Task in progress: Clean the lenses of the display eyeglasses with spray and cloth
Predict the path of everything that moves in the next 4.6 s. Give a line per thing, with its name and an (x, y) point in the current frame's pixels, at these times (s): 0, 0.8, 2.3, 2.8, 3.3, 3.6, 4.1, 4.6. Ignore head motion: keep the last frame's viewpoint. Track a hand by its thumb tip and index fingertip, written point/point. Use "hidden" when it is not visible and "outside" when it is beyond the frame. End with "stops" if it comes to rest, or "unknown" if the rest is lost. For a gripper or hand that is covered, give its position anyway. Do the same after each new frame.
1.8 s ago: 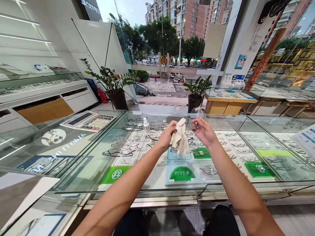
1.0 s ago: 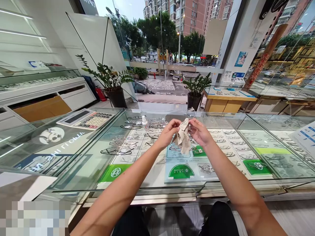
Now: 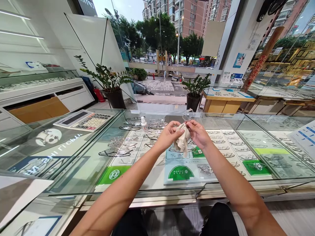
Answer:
beige cleaning cloth: (183, 138) (182, 139) (181, 138) (186, 139) (181, 137) (183, 137) (176, 131) (175, 129)
thin metal-framed eyeglasses: (186, 125) (184, 125) (184, 128) (184, 129) (183, 131) (185, 132) (186, 133) (183, 136)
left hand: (186, 130)/(181, 127) (189, 134)/(185, 134) (188, 130)/(185, 132) (189, 136)/(186, 137) (185, 129)/(183, 133) (185, 131)/(184, 136) (174, 119)/(178, 124) (175, 120)/(178, 121)
right hand: (189, 124)/(188, 124) (185, 125)/(186, 127) (185, 127)/(186, 128) (188, 125)/(188, 128) (184, 127)/(184, 127) (185, 125)/(186, 126) (188, 126)/(189, 128) (182, 131)/(184, 133)

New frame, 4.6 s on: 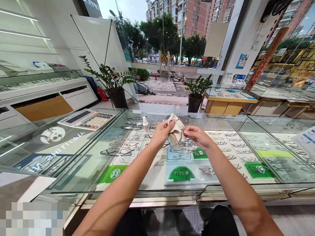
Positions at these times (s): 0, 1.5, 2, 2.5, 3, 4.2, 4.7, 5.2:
beige cleaning cloth: (176, 130) (177, 131) (177, 133) (175, 135) (165, 131) (169, 128) (139, 75) (143, 80)
thin metal-framed eyeglasses: (184, 137) (183, 137) (182, 137) (183, 135) (181, 129) (185, 125) (179, 69) (180, 74)
left hand: (177, 121)/(180, 121) (185, 132)/(182, 123) (179, 124)/(181, 127) (176, 120)/(178, 128) (172, 122)/(166, 130) (181, 129)/(174, 116) (171, 82)/(147, 56) (177, 83)/(153, 66)
right hand: (184, 132)/(185, 134) (184, 134)/(185, 135) (184, 134)/(186, 137) (181, 136)/(182, 138) (192, 125)/(192, 126) (199, 121)/(195, 122) (193, 88)/(212, 57) (197, 89)/(207, 67)

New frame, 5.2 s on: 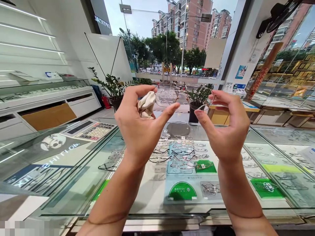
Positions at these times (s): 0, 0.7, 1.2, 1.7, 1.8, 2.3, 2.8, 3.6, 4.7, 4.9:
beige cleaning cloth: (147, 104) (150, 104) (152, 104) stops
left hand: (181, 107)/(157, 90) (180, 110)/(167, 90) (180, 112)/(167, 88) (182, 114)/(167, 89) stops
right hand: (201, 112)/(211, 90) (202, 110)/(211, 92) (200, 110)/(209, 96) (201, 111)/(209, 96) stops

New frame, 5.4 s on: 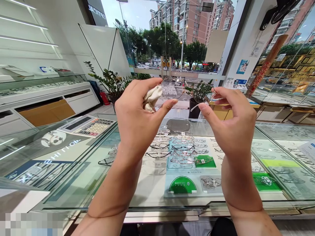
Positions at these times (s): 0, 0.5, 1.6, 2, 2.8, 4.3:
beige cleaning cloth: (153, 98) (154, 97) (151, 94) (154, 96) (155, 99) (172, 126)
thin metal-framed eyeglasses: (186, 90) (187, 90) (185, 88) (188, 89) (191, 92) (197, 94)
left hand: (181, 106)/(166, 82) (181, 104)/(167, 82) (181, 99)/(161, 77) (183, 102)/(165, 78) (184, 101)/(167, 80) (183, 91)/(182, 98)
right hand: (201, 105)/(211, 91) (204, 104)/(212, 88) (204, 102)/(210, 85) (223, 93)/(214, 87) (222, 90)/(216, 91) (199, 105)/(198, 99)

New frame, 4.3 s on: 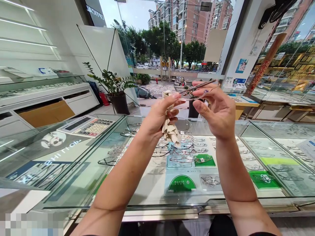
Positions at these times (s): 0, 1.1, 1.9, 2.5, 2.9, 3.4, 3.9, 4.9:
beige cleaning cloth: (170, 125) (147, 176) (149, 175) (147, 177) (148, 173) (158, 132) (165, 143) (165, 144)
thin metal-framed eyeglasses: (193, 92) (125, 148) hidden hidden hidden hidden hidden hidden
black round-framed eyeglasses: hidden (116, 139) (129, 134) (128, 132) (113, 127) (176, 132) (179, 134) (184, 133)
left hand: (180, 89)/(180, 97) (157, 178)/(154, 184) (154, 179)/(151, 185) (152, 180)/(144, 186) (155, 176)/(147, 184) (168, 130)/(160, 140) (176, 131)/(175, 133) (174, 131)/(172, 134)
right hand: (195, 103)/(195, 97) (126, 146)/(132, 145) (130, 141)/(130, 144) (131, 133)/(131, 130) (119, 125)/(117, 126) (182, 129)/(182, 129) (182, 135)/(178, 133) (192, 128)/(192, 129)

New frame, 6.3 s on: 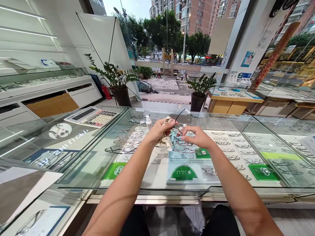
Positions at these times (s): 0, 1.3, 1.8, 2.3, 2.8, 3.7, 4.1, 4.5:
beige cleaning cloth: (165, 133) (148, 140) (148, 119) (166, 135) (170, 141) (167, 125) (169, 127) (173, 131)
black round-framed eyeglasses: (178, 127) (188, 125) (189, 123) (190, 125) (190, 124) (181, 123) (184, 122) (188, 119)
small white spray bottle: (149, 122) (149, 121) (151, 110) (168, 122) (171, 124) (173, 125) (174, 126) (177, 129)
left hand: (177, 122)/(176, 124) (152, 124)/(150, 120) (156, 110)/(154, 108) (165, 112)/(169, 117) (168, 116)/(173, 119) (176, 121)/(174, 128) (180, 125)/(176, 131) (185, 130)/(179, 134)
right hand: (181, 138)/(184, 139) (189, 126)/(191, 128) (191, 125)/(192, 127) (195, 122)/(196, 123) (194, 122)/(195, 123) (181, 130)/(182, 132) (185, 126)/(185, 129) (187, 124)/(187, 126)

